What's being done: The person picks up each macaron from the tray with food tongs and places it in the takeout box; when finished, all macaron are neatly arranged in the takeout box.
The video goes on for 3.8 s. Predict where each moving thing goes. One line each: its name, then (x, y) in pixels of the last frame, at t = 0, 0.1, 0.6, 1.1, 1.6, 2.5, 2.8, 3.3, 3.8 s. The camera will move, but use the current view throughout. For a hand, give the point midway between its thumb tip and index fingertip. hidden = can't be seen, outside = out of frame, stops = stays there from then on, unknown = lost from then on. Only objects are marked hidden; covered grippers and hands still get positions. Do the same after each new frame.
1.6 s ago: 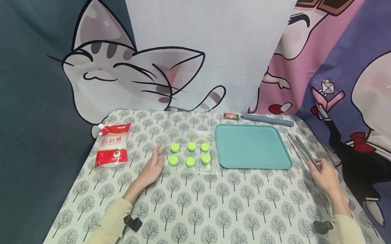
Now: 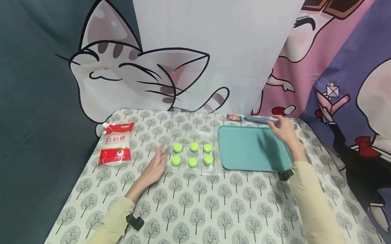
clear plastic hinged takeout box: (194, 144) (194, 144) (194, 144) (193, 144) (195, 136) (194, 149) (194, 151) (193, 153) (193, 154)
left hand: (164, 150) (164, 149) (164, 150) (164, 150) (165, 149) (153, 145) (150, 145) (160, 167) (161, 169)
right hand: (271, 118) (264, 116) (228, 115) (216, 114) (224, 94) (227, 145) (224, 163) (221, 175) (222, 172)

